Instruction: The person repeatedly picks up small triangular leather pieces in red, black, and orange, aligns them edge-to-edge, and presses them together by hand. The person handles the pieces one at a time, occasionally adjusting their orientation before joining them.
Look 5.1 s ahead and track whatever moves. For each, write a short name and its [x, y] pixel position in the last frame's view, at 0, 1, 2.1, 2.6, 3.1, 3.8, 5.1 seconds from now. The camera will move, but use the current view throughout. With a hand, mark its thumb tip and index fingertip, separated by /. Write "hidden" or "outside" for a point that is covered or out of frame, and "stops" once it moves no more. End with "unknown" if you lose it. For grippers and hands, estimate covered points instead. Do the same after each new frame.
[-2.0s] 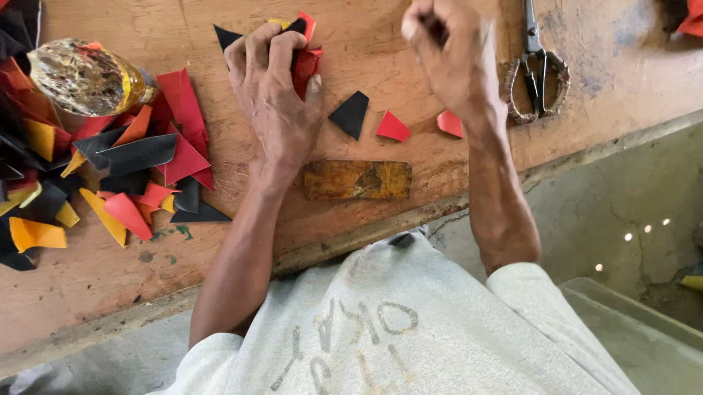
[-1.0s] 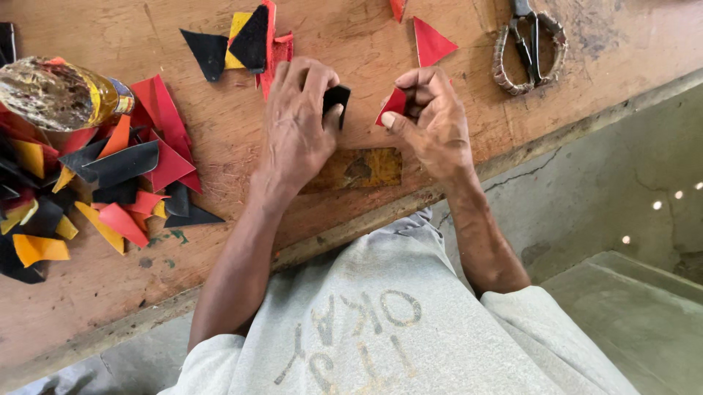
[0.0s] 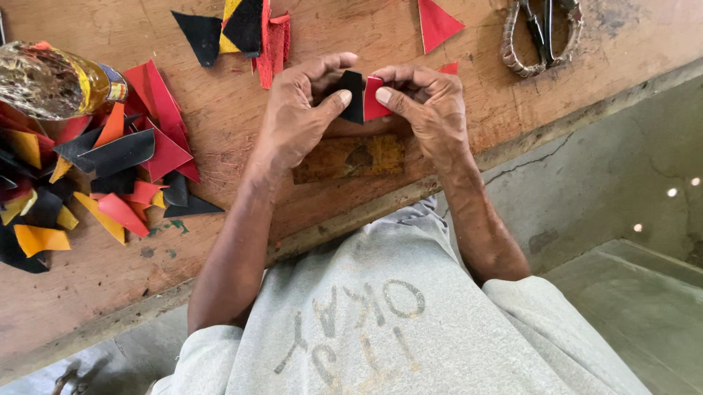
black four-sided leather piece: [350, 95] [349, 88] [350, 82] [351, 82] [350, 83] [346, 66] [345, 69]
red four-sided leather piece: [375, 99] [376, 96] [381, 88] [381, 87] [378, 84] [378, 74] [375, 71]
left hand: [349, 94]/[353, 61] [354, 90]/[350, 70] [357, 100]/[350, 64] [360, 99]/[351, 62] [365, 107]/[356, 64] [353, 82]/[355, 63] [360, 92]/[354, 66]

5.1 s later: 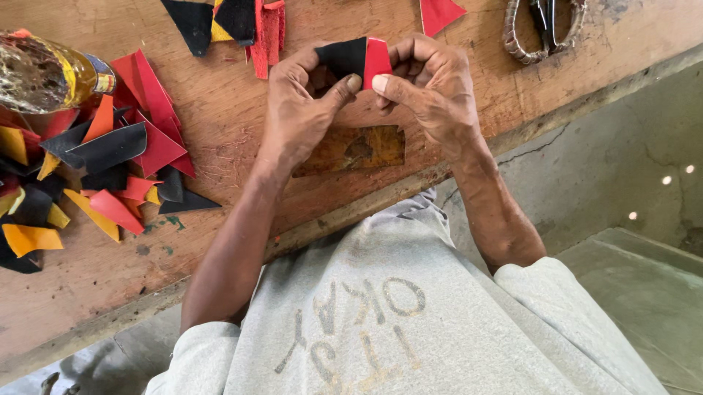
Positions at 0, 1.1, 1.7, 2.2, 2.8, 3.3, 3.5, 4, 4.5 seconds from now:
black four-sided leather piece: [345, 59] [350, 88] [352, 103] [350, 95] [353, 54] [350, 65] [355, 49] [350, 66] [353, 71]
red four-sided leather piece: [377, 61] [379, 90] [380, 103] [379, 95] [376, 76] [374, 70] [380, 67] [381, 79] [380, 85]
left hand: [360, 83]/[355, 56] [359, 77]/[360, 63] [357, 90]/[361, 74] [359, 85]/[362, 70] [356, 84]/[343, 43] [352, 83]/[354, 60] [352, 72]/[354, 52] [367, 87]/[357, 63] [368, 84]/[360, 63]
right hand: [378, 80]/[380, 66] [378, 75]/[382, 67] [376, 81]/[379, 80] [376, 76]/[374, 72] [376, 75]/[379, 60] [372, 77]/[369, 66] [382, 63]/[378, 63] [370, 74]/[378, 77] [390, 54]/[388, 64]

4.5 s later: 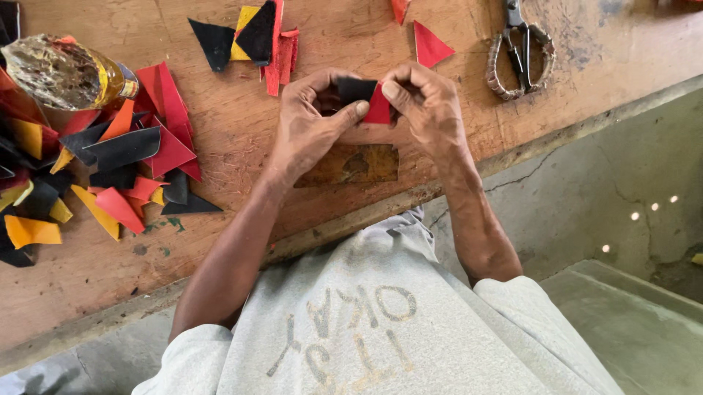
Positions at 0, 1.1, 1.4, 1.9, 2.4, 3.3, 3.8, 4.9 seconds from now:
black four-sided leather piece: [356, 92] [349, 104] [349, 102] [346, 102] [347, 107] [349, 106] [342, 113] [332, 10]
red four-sided leather piece: [378, 106] [373, 115] [372, 111] [371, 110] [374, 114] [376, 111] [369, 126] [358, 32]
left hand: [369, 105]/[362, 86] [357, 98]/[359, 87] [360, 97]/[363, 86] [358, 97]/[360, 85] [357, 96]/[358, 87] [354, 97]/[355, 92] [353, 107]/[356, 104] [246, 43]/outside
right hand: [389, 80]/[385, 89] [374, 96]/[376, 93] [374, 95]/[377, 90] [372, 93]/[375, 89] [372, 95]/[374, 89] [372, 93]/[372, 91] [372, 99]/[373, 104] [363, 16]/[354, 0]

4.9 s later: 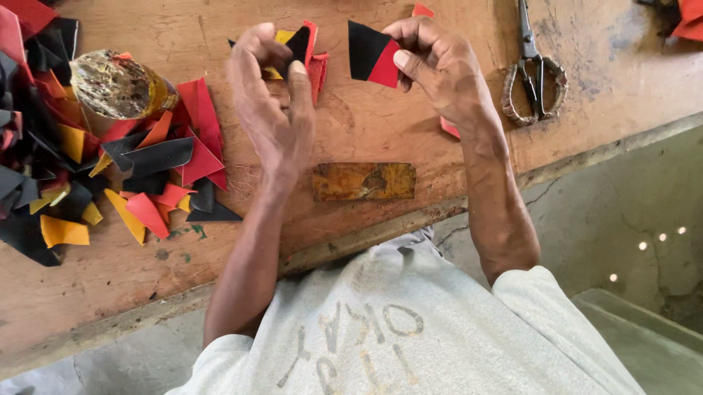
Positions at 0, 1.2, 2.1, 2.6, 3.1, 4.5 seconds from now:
black pointed leather piece: [298, 45] [298, 45] [298, 45] [347, 54] [341, 58] [327, 41]
long red leather strip: [311, 55] [311, 55] [311, 55] [367, 56] [361, 49] [354, 56]
left hand: [292, 72]/[276, 31] [305, 81]/[292, 31] [301, 65]/[296, 24] [347, 87]/[333, 46] [329, 73]/[327, 61] [315, 59]/[307, 29]
right hand: [392, 54]/[385, 41] [354, 62]/[359, 37] [357, 57]/[367, 58] [358, 57]/[360, 52] [356, 57]/[353, 45] [348, 57]/[354, 45]

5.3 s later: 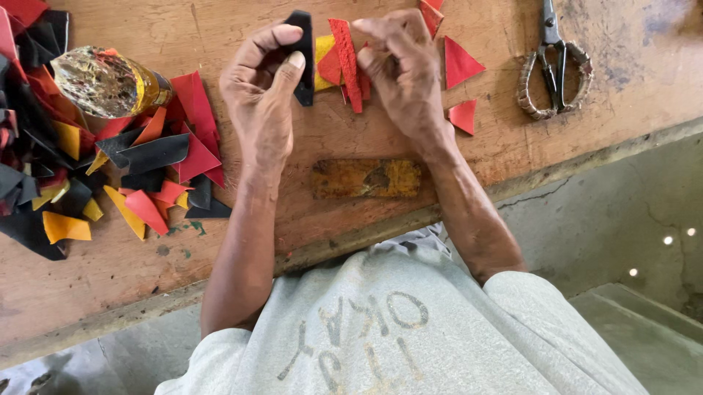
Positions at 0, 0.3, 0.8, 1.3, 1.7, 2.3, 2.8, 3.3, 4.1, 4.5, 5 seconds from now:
black pointed leather piece: [301, 55] [307, 61] [304, 63] [302, 53] [353, 90] [356, 93] [367, 89] [355, 112] stops
orange-red triangular leather piece: [331, 68] [331, 68] [342, 73] [390, 37] [383, 77] [410, 90] [410, 83] [402, 88] [378, 103] stops
left hand: [297, 60]/[292, 35] [297, 67]/[299, 38] [297, 70]/[294, 35] [322, 70]/[302, 35] [353, 82]/[351, 62] [353, 78]/[351, 62] [356, 86]/[348, 67] [356, 87]/[357, 71] [352, 84]/[350, 54] [349, 86]/[347, 53] [353, 85]/[344, 46]
right hand: [356, 52]/[354, 25] [345, 70]/[330, 31] [346, 57]/[339, 60] [396, 28]/[392, 20] [390, 79]/[391, 53] [416, 82]/[416, 78] [424, 79]/[425, 76] [423, 81]/[420, 78] [384, 112]/[386, 90] [379, 116]/[378, 96] [381, 111]/[381, 95]

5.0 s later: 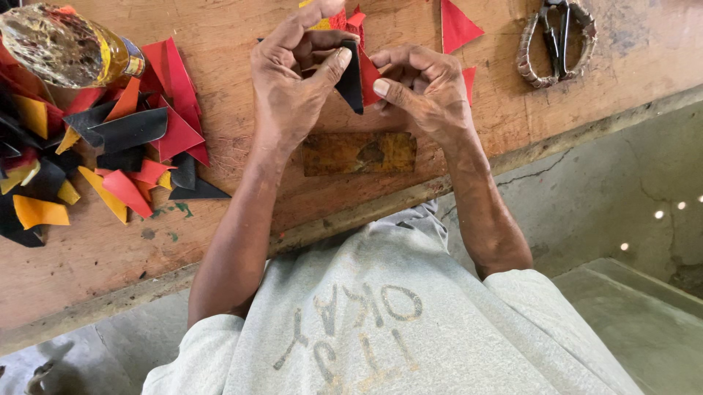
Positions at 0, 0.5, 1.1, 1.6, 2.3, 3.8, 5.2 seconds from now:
black pointed leather piece: [349, 79] [353, 77] [358, 55] [359, 71] [356, 53] [385, 78] [381, 78]
orange-red triangular leather piece: [370, 79] [376, 76] [381, 68] [380, 78] [384, 72] [352, 71] [354, 70]
left hand: [347, 53]/[336, 5] [358, 65]/outside [366, 79]/[358, 15] [359, 62]/[358, 39] [372, 79]/[357, 17] [356, 62]/[354, 38] [355, 58]/[352, 35]
right hand: [378, 84]/[378, 65] [377, 72]/[380, 50] [382, 61]/[384, 40] [376, 71]/[379, 49] [383, 60]/[386, 43] [390, 56]/[389, 50] [383, 54]/[379, 54]

